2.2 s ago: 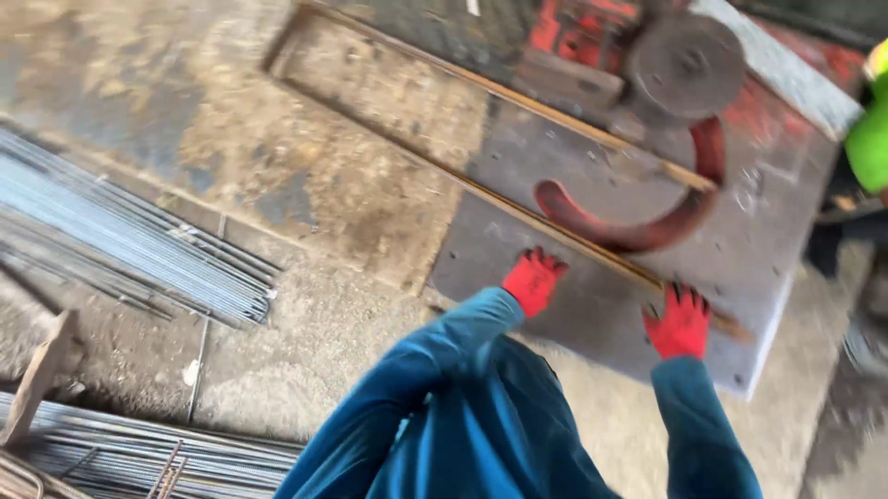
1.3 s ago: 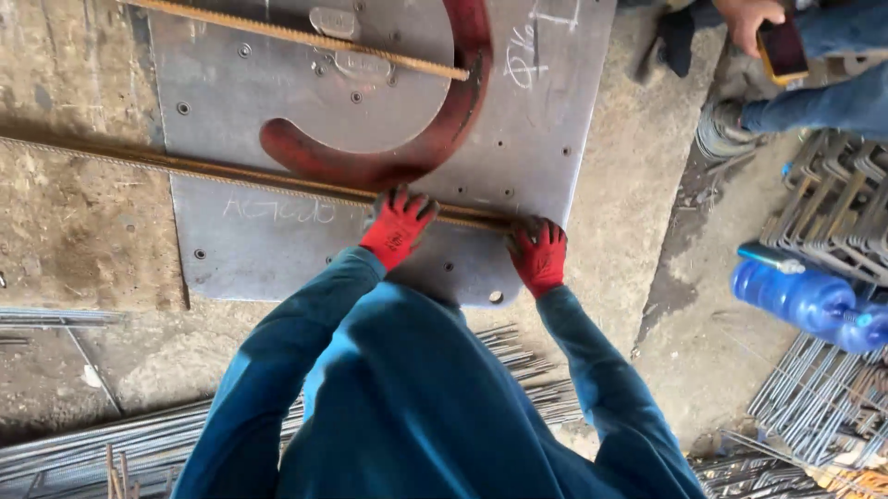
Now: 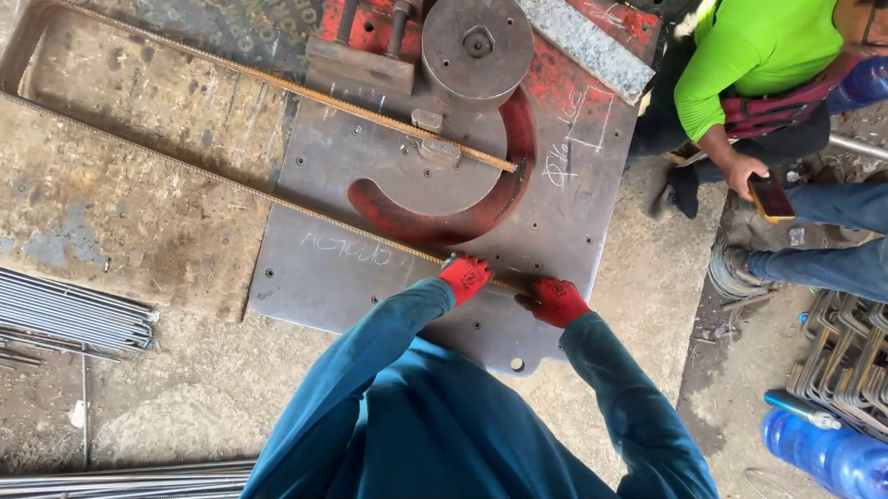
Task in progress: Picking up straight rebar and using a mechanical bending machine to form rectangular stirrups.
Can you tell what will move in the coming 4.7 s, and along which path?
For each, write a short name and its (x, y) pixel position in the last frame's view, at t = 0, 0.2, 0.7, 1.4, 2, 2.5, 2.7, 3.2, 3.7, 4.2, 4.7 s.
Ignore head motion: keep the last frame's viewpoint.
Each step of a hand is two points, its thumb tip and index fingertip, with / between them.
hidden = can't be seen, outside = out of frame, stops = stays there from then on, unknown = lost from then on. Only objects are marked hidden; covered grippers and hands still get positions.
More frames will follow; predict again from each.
bunch of U-shaped rusty rebar: (264, 194) (264, 192) (263, 196) (395, 239) (372, 238) (292, 214) (307, 226) (306, 258) (288, 225) (235, 199) (246, 193)
left hand: (477, 281)/(480, 279) (477, 279)/(480, 278) (488, 283)/(496, 275) (424, 181)/(414, 131) (422, 162)/(409, 106) (343, 86)/(328, 57) (309, 17)/(297, 7) outside (354, 86)/(339, 65) (386, 126)/(385, 121) (381, 135)/(387, 126)
right hand: (519, 301)/(529, 294) (520, 298)/(530, 295) (530, 297)/(530, 295) (525, 288)/(532, 306) (520, 290)/(530, 298) (529, 298)/(533, 308) (532, 299)/(536, 311) (524, 313)/(530, 313) (524, 311)/(531, 314) (530, 304)/(539, 314) (525, 295)/(530, 305)

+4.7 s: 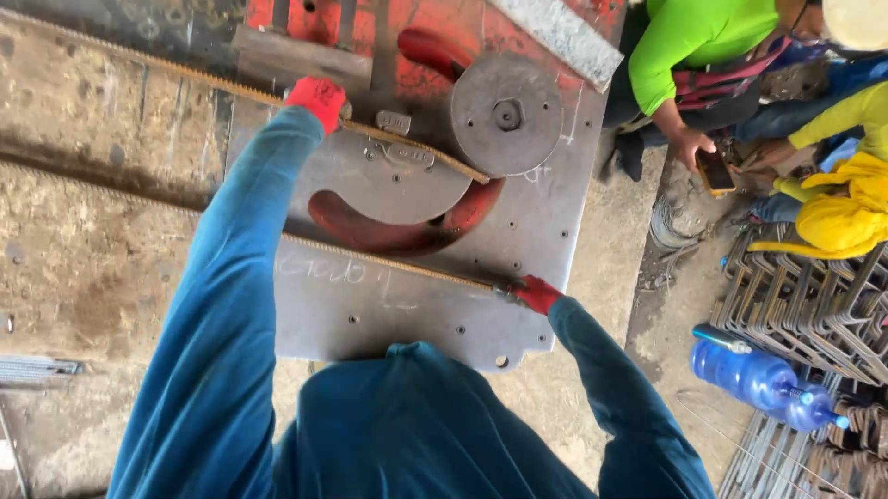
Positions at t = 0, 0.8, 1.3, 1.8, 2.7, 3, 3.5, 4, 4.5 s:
bunch of U-shaped rusty rebar: (187, 211) (195, 207) (193, 209) (198, 211) (204, 213) (192, 214) (193, 214) (285, 239) (111, 231)
left hand: (338, 125)/(342, 113) (345, 116)/(340, 117) (347, 115)/(335, 122) (339, 116)/(326, 114) (341, 115)/(333, 113) (339, 117)/(332, 105) (353, 131)/(346, 117) (323, 124)/(323, 108) (265, 287)/(252, 242)
right hand: (508, 287)/(512, 294) (521, 287)/(523, 299) (528, 289)/(527, 301) (529, 289)/(530, 302) (533, 290)/(531, 303) (536, 290)/(531, 300) (525, 288)/(522, 301) (507, 306)/(524, 306) (483, 340)/(478, 338)

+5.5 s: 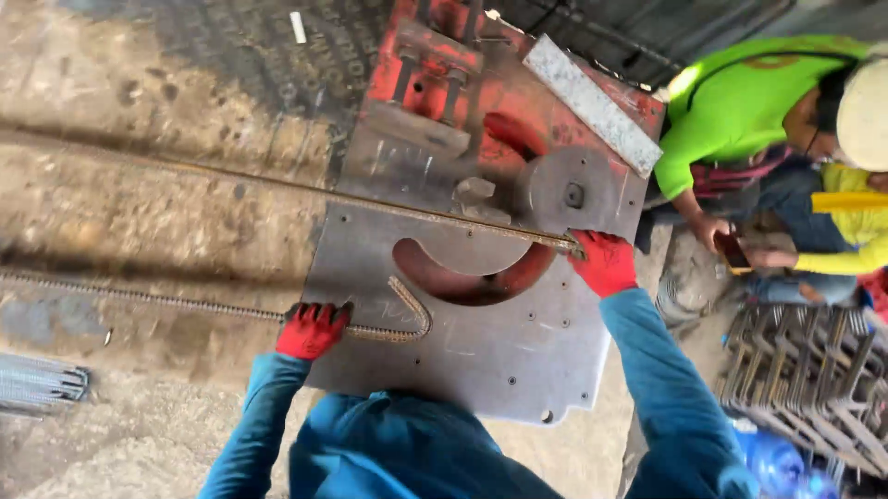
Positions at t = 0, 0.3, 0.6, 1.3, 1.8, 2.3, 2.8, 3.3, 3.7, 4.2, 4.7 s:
bunch of U-shaped rusty rebar: (264, 182) (298, 158) (341, 131) (344, 142) (351, 150) (303, 146) (362, 201) (302, 161) (335, 152) (279, 141) (262, 125)
left hand: (335, 320)/(346, 311) (355, 291)/(356, 289) (376, 282)/(376, 277) (368, 280)/(369, 279) (359, 284)/(360, 269) (337, 286)/(340, 265) outside outside outside outside outside
right hand: (565, 255)/(569, 233) (594, 249)/(596, 229) (590, 248)/(593, 234) (572, 259)/(571, 227) (470, 253)/(478, 231) (362, 279)/(364, 285) (389, 312)/(392, 305) (368, 302)/(389, 284) (378, 300)/(392, 296) (282, 287)/(306, 251) (261, 259)/(275, 249)

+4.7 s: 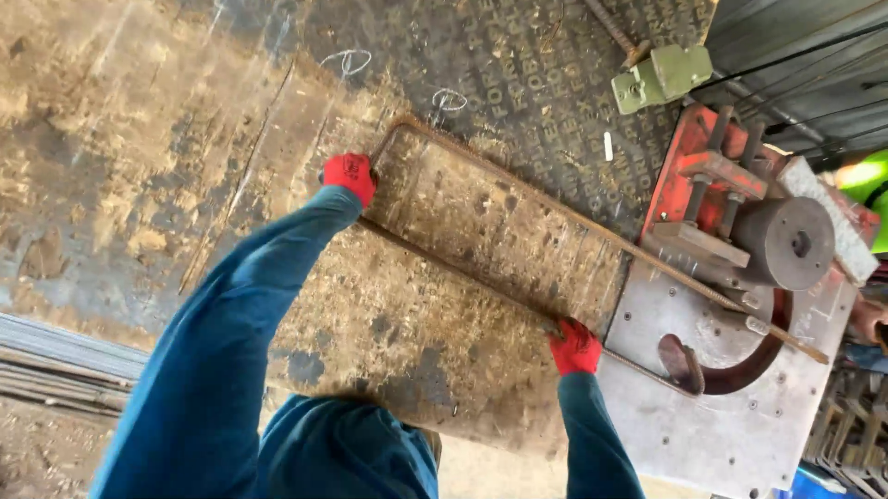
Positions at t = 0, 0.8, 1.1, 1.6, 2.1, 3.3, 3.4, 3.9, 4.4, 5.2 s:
bunch of U-shaped rusty rebar: (604, 233) (598, 247) (575, 232) (597, 233) (569, 225) (547, 212) (540, 213) (534, 200) (540, 203) (550, 207)
left hand: (371, 179)/(357, 183) (364, 188)/(352, 181) (370, 185)/(340, 186) (371, 163)/(339, 178) (361, 160)/(340, 179) (305, 140)/(294, 160) (303, 144)/(297, 160) (329, 130)/(316, 152) (302, 176)/(297, 179) (322, 160)/(305, 172)
right hand: (552, 333)/(560, 324) (546, 344)/(552, 326) (536, 338)/(543, 316) (533, 332)/(533, 321) (521, 302)/(529, 320) (482, 285)/(487, 304) (486, 290)/(493, 310) (490, 277)/(499, 299) (490, 275)/(495, 290) (493, 289)/(502, 298)

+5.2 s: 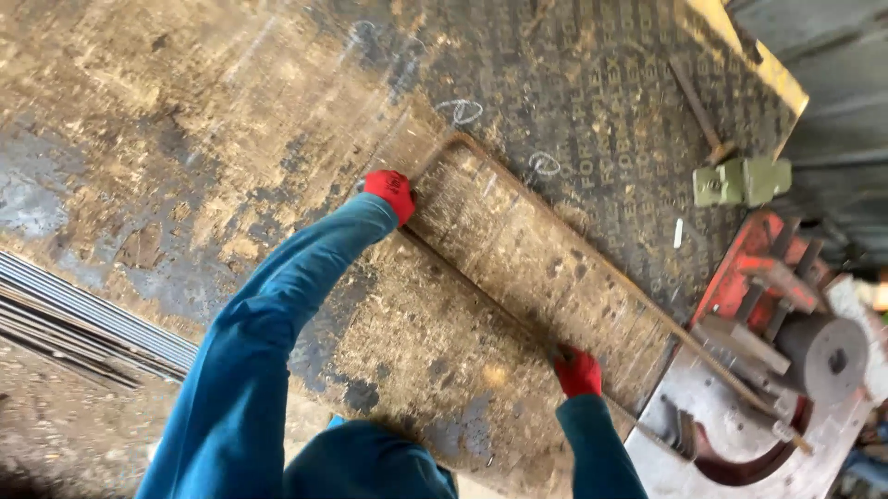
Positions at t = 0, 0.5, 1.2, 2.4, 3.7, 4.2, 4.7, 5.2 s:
bunch of U-shaped rusty rebar: (631, 287) (592, 251) (586, 243) (628, 267) (633, 269) (652, 289) (684, 304) (665, 304)
left hand: (414, 191)/(392, 197) (416, 208)/(409, 200) (418, 205)/(415, 202) (426, 156)/(393, 160) (429, 137)/(395, 131) (515, 300)/(520, 263) (484, 422)/(509, 390) (477, 427)/(507, 398)
right hand: (550, 348)/(553, 355) (570, 368)/(568, 347) (546, 344)/(558, 353) (541, 326)/(556, 333) (524, 314)/(543, 323) (528, 305)/(543, 312) (559, 329)/(567, 328) (530, 328)/(542, 320)

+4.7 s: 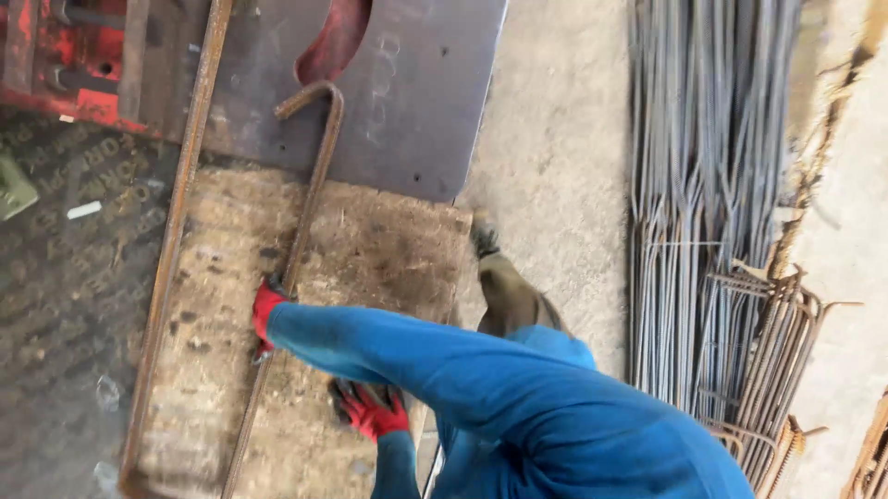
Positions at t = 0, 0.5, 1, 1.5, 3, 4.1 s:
bunch of U-shaped rusty rebar: (183, 180) (205, 187) (196, 198) (202, 206) (180, 239) (144, 338)
left hand: (393, 380)/(352, 369) (398, 388)/(356, 375) (397, 388)/(358, 376) (330, 393)/(288, 404) (151, 436)/(149, 429) (207, 458)/(205, 460)
right hand: (274, 332)/(289, 286) (293, 346)/(292, 313) (284, 344)/(301, 305) (303, 311)/(307, 302) (338, 241)/(321, 230) (169, 396)/(111, 404)

